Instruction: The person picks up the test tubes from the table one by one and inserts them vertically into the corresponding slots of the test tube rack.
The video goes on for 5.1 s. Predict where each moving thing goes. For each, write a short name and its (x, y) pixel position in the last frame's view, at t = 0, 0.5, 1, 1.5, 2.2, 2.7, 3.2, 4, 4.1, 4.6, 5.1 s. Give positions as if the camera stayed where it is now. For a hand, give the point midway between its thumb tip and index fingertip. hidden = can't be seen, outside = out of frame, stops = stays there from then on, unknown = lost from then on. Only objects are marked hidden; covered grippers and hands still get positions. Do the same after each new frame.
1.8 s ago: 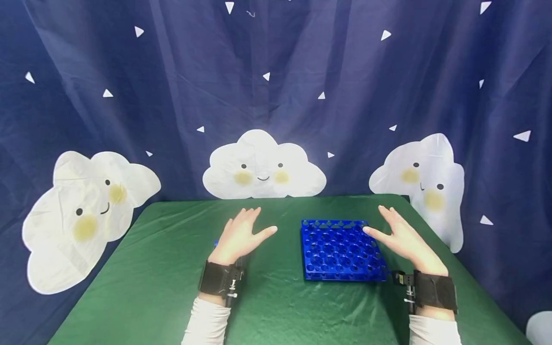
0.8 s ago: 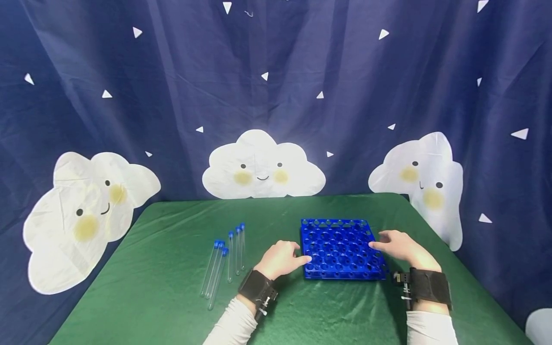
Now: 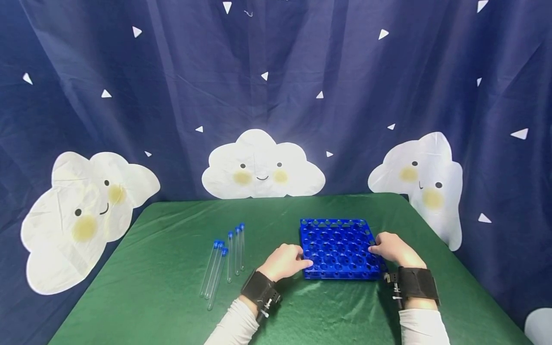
blue test tube rack: (340, 249) (333, 248) (322, 249) (307, 250) (292, 251) stops
left hand: (307, 266) (301, 264) (287, 268) (272, 268) (255, 269) (253, 269) (253, 270) (241, 268) (234, 265) (205, 263) (209, 266)
right hand: (376, 251) (369, 250) (357, 249) (341, 250) (324, 252) (323, 250) (325, 252) (329, 258) stops

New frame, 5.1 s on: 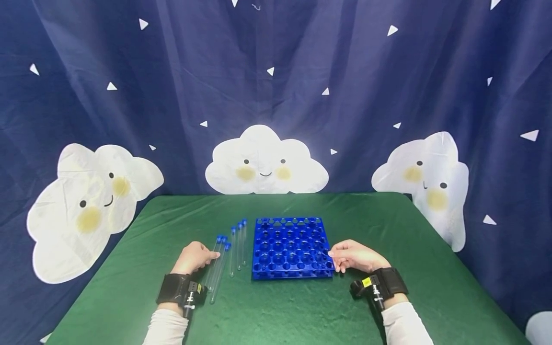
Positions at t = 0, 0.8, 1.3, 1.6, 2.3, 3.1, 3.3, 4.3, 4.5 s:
clear test tube with blue cap: (212, 263) (212, 263) (210, 254) (210, 245) (239, 220) (306, 215) (314, 215) (324, 222) (324, 225)
left hand: (212, 261) (211, 261) (209, 251) (210, 240) (239, 218) (307, 214) (314, 214) (325, 222) (326, 224)

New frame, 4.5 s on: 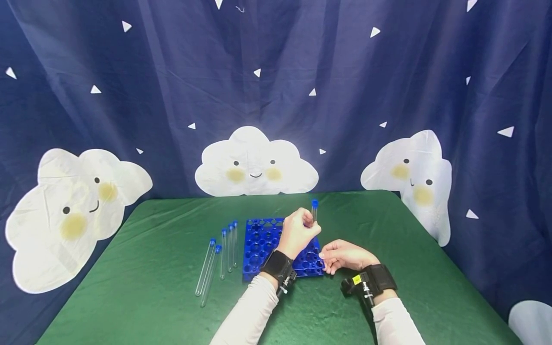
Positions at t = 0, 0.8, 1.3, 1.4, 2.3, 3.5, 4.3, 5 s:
clear test tube with blue cap: (204, 267) (204, 267) (204, 267) (204, 267) (204, 267) (206, 267) (206, 263) (219, 243)
left hand: (315, 223) (315, 228) (315, 227) (315, 226) (255, 220) (212, 256) (211, 251) (223, 229)

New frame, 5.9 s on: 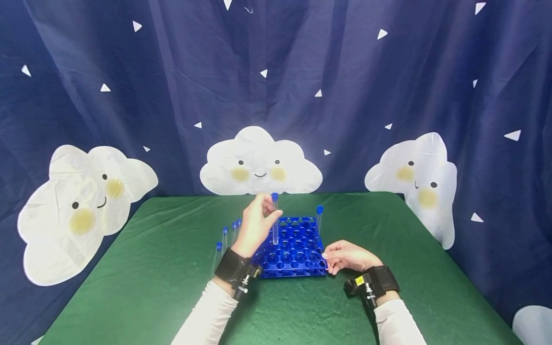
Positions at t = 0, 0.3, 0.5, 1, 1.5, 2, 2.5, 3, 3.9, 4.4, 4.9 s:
clear test tube with blue cap: (275, 219) (291, 217) (300, 217) (305, 220) (306, 224) stops
left hand: (277, 208) (292, 208) (301, 208) (307, 212) (308, 216) (308, 219) (308, 219) (308, 219) (276, 226) (243, 227) (219, 242)

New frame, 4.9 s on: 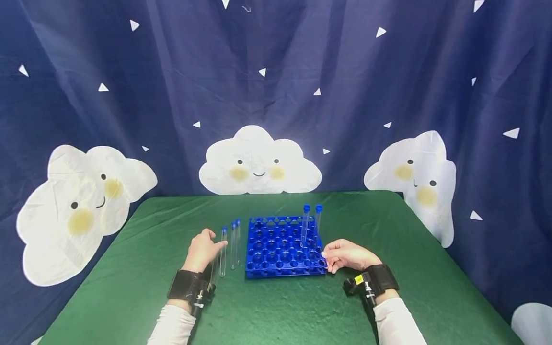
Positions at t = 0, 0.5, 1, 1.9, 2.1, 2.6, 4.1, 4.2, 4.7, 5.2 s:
clear test tube with blue cap: (213, 272) (213, 272) (214, 272) (215, 272) (215, 270) (217, 261) (283, 218) (285, 217) (290, 220) (292, 224)
left hand: (218, 242) (217, 259) (217, 260) (218, 260) (217, 259) (218, 246) (281, 207) (284, 208) (290, 211) (292, 217)

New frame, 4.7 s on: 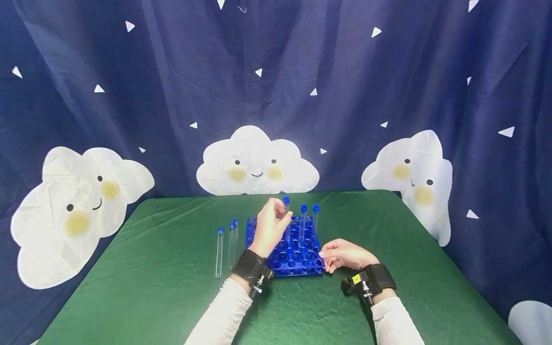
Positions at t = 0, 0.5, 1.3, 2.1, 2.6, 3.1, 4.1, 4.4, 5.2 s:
clear test tube with blue cap: (219, 252) (219, 252) (219, 252) (219, 252) (219, 252) (219, 252) (218, 253) (218, 252) (223, 239)
left hand: (287, 211) (290, 217) (290, 219) (273, 224) (238, 228) (217, 239) (218, 244) (218, 243) (221, 225)

